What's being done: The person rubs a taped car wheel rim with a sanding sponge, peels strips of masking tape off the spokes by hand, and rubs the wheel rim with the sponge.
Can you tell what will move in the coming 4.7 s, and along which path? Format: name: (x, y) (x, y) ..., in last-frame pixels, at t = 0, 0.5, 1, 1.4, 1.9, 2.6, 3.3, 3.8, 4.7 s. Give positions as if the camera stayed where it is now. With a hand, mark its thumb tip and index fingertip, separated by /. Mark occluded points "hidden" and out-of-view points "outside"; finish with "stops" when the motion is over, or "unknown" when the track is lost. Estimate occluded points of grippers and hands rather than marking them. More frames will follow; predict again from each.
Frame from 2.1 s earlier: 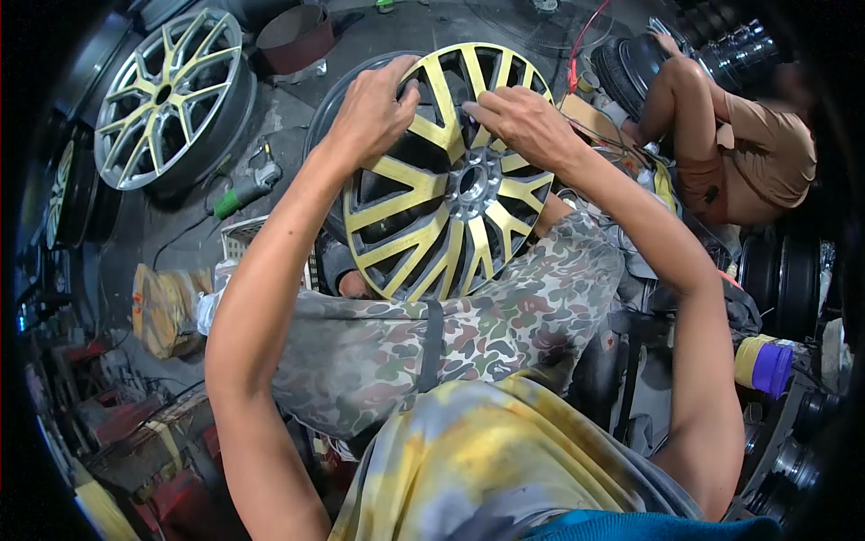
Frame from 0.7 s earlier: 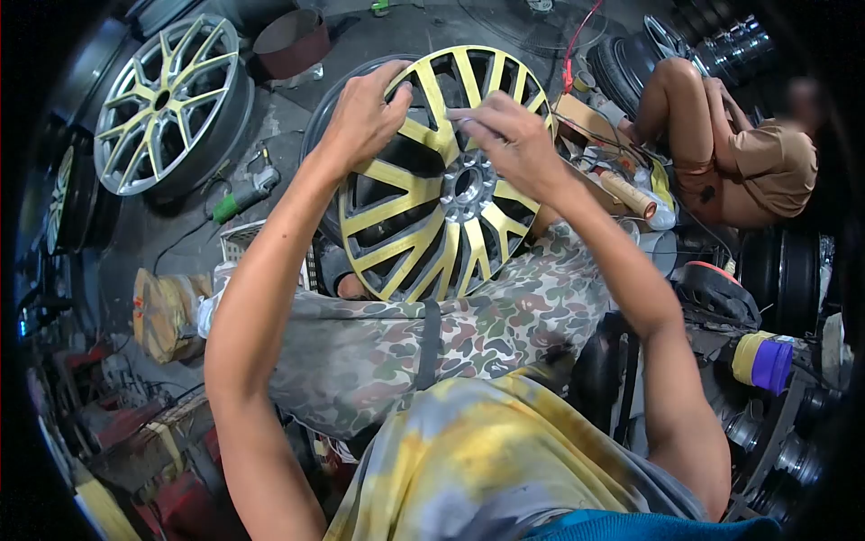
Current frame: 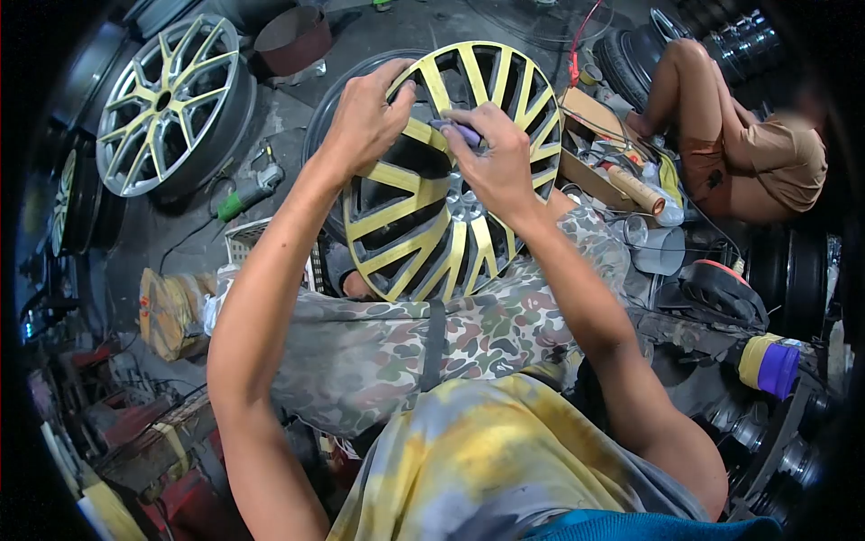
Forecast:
purple sanding sponge: (462, 133) (435, 123) (442, 120) (449, 118) (436, 122) (468, 165) (493, 203) (442, 167) hidden
left hand: (412, 80)/(417, 63) (415, 80)/(413, 62) (414, 78)/(412, 61) (413, 80)/(417, 63) (413, 78)/(410, 64) (393, 59)/(404, 72) (378, 60)/(384, 58) (372, 65)/(381, 65) (355, 65)/(359, 66)
right hand: (450, 127)/(449, 111) (445, 128)/(439, 119) (451, 133)/(453, 128) (466, 124)/(461, 113) (450, 133)/(442, 120) (442, 211)/(435, 204) (483, 201)/(480, 189) (454, 171)/(446, 162) (524, 225)/(524, 225)

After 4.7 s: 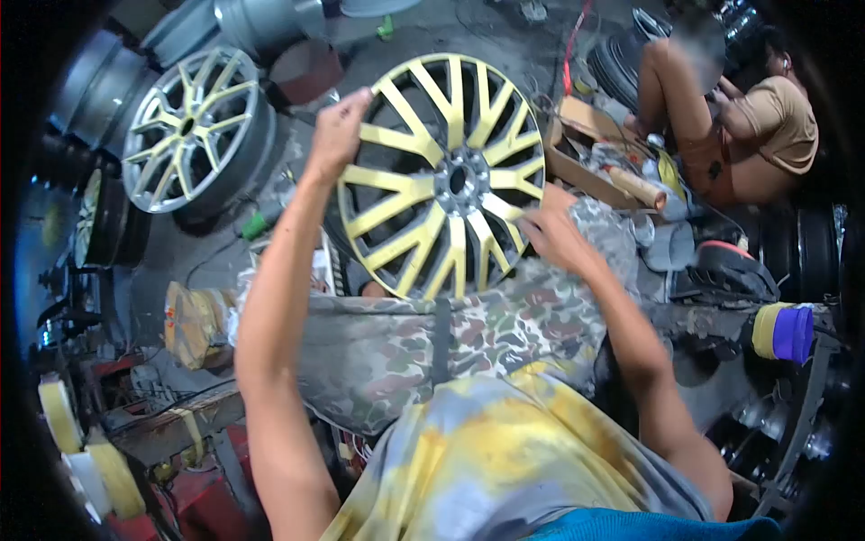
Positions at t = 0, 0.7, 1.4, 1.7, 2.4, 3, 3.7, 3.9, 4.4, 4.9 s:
yellow-taped wheel rim with Y-shaped spokes: (446, 179) (432, 182) (443, 182) (440, 174) (428, 153) (393, 153) (391, 156) (412, 159) (441, 165) (435, 168)
purple sanding sponge: hidden (497, 291) (494, 297) (553, 246) (544, 211) (529, 207) (564, 222) (574, 220) (556, 227) (573, 231)
left hand: (366, 92)/(370, 93) (351, 99)/(358, 103) (377, 100)/(372, 94) (357, 91)/(349, 93) (363, 65)/(355, 62) (332, 114)/(332, 113) (359, 245)/(356, 237) (411, 251)/(404, 242) (480, 253)/(479, 249) (402, 203)/(378, 177)
right hand: (524, 224)/(525, 224) (493, 294)/(495, 284) (488, 301)/(492, 294) (552, 255)/(554, 244) (548, 224)/(561, 212) (533, 217)/(547, 209) (565, 229)/(576, 214) (572, 220)/(584, 204) (541, 233)/(564, 220) (564, 227)/(570, 212)

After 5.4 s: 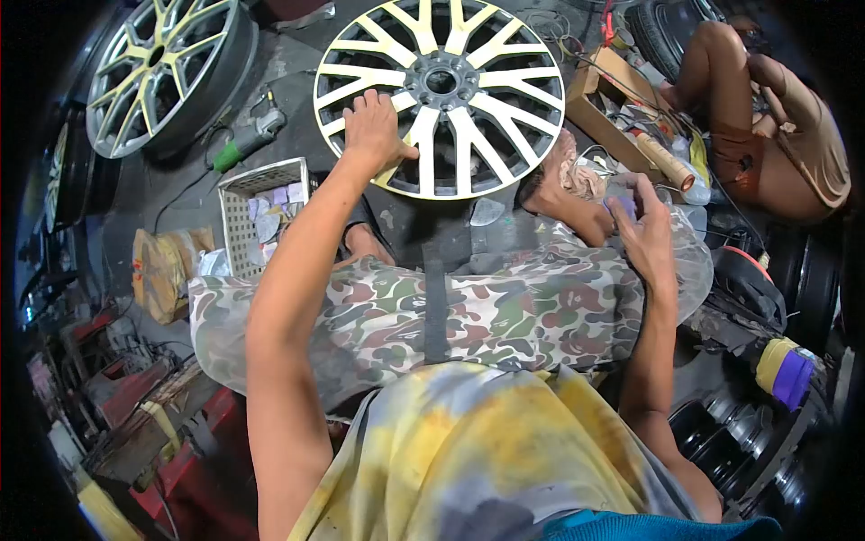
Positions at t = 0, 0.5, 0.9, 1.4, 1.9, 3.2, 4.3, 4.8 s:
purple sanding sponge: (622, 207) (548, 222) (519, 189) (440, 152) (419, 143) (342, 138) (464, 36) (490, 56)
left hand: (409, 152)/(381, 103) (376, 110)/(336, 105) (313, 87)/(304, 94) (323, 80)/(326, 99) (310, 78)/(329, 96) (312, 78)/(328, 96) (450, 18)/(428, 33) (462, 31)/(465, 14)
right hand: (615, 194)/(622, 180) (537, 220)/(546, 208) (504, 184)/(519, 178) (427, 153)/(439, 148) (408, 145)/(425, 141) (336, 134)/(345, 132) outside/(474, 18) outside/(495, 16)

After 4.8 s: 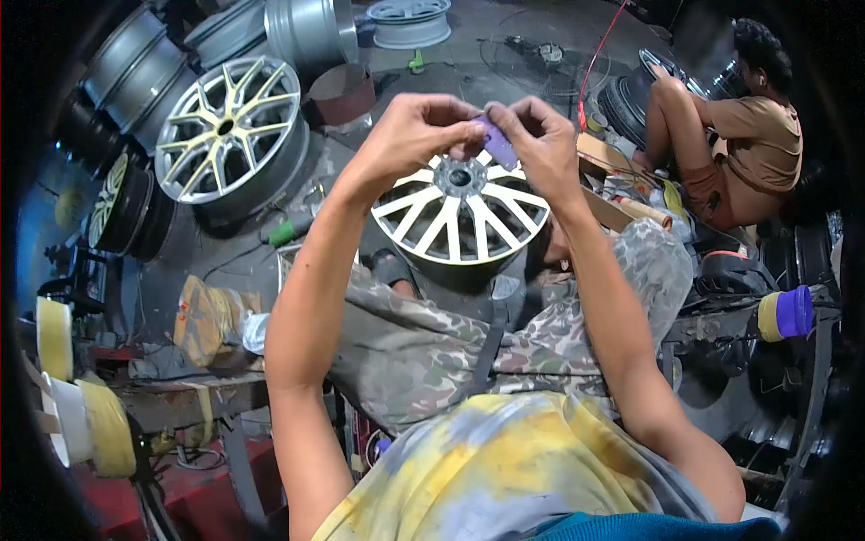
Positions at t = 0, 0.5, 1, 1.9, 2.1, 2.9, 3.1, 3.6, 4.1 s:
purple sanding sponge: (496, 141) (491, 136) (457, 164) (431, 186) (422, 186) (423, 186) (438, 176) (421, 189) hidden
left hand: (484, 128)/(483, 121) (475, 123)/(474, 123) (416, 78)/(418, 76) (373, 180)/(371, 190) stops
right hand: (491, 112)/(496, 121) (493, 127)/(486, 129) (431, 79)/(427, 74) (448, 184)/(430, 179) (440, 184)/(421, 181) (439, 183)/(423, 180) (449, 173)/(437, 171) (436, 181)/(421, 179) (423, 183)/(423, 182)

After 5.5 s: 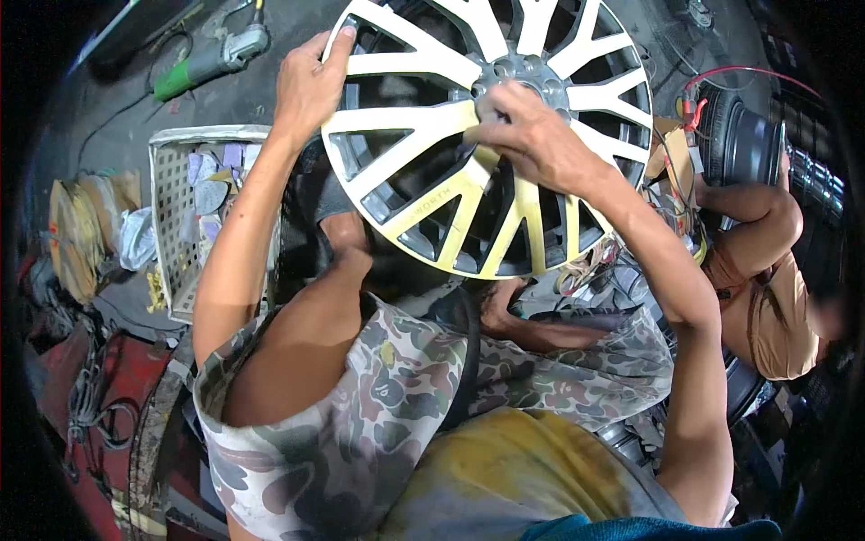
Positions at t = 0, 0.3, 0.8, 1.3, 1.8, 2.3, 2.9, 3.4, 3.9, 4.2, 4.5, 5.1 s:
purple sanding sponge: hidden (486, 139) (475, 140) (479, 59) (473, 56) (476, 57) (505, 26) (511, 43) (551, 72) (572, 89) (565, 70) (552, 41)
right hand: (500, 139)/(471, 131) (528, 141)/(491, 131) (515, 137)/(472, 132) (501, 81)/(491, 57) (496, 73)/(484, 48) (499, 83)/(487, 58) (517, 43)/(512, 25) (518, 58)/(518, 42) (513, 47)/(511, 29) (572, 104)/(569, 85) (553, 45)/(553, 46) (547, 54)/(553, 49)

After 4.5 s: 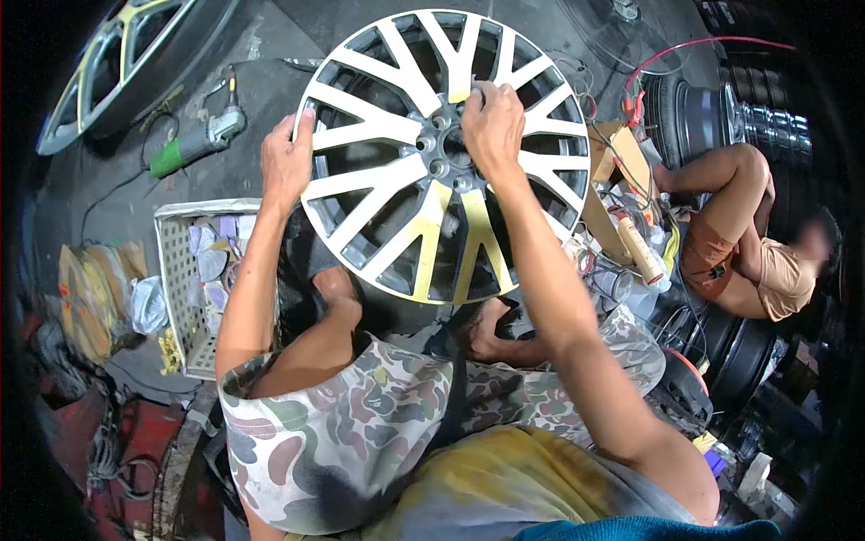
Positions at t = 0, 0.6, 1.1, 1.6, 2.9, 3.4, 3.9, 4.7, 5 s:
yellow-taped wheel rim with Y-shaped spokes: (447, 154) (447, 154) (449, 153) (468, 164) (498, 180) (503, 198) (502, 200) (510, 248) (510, 248)
purple sanding sponge: (489, 108) (476, 84) (529, 135) (577, 277) (574, 219) (575, 223) (573, 228) (632, 347) (598, 344)
left hand: (311, 110)/(311, 120) (308, 109)/(312, 120) (308, 107)/(310, 115) (331, 99)/(315, 81) (435, 246)/(392, 197) (430, 275)/(399, 237) (450, 227)/(430, 205) (631, 335)/(610, 314) (601, 336)/(571, 321)
right hand: (476, 88)/(477, 89) (474, 97)/(479, 90) (532, 143)/(534, 133) (574, 283)/(577, 268) (579, 216)/(573, 218) (575, 223)/(574, 215) (570, 236)/(577, 222) (632, 367)/(642, 322) (601, 359)/(609, 311)

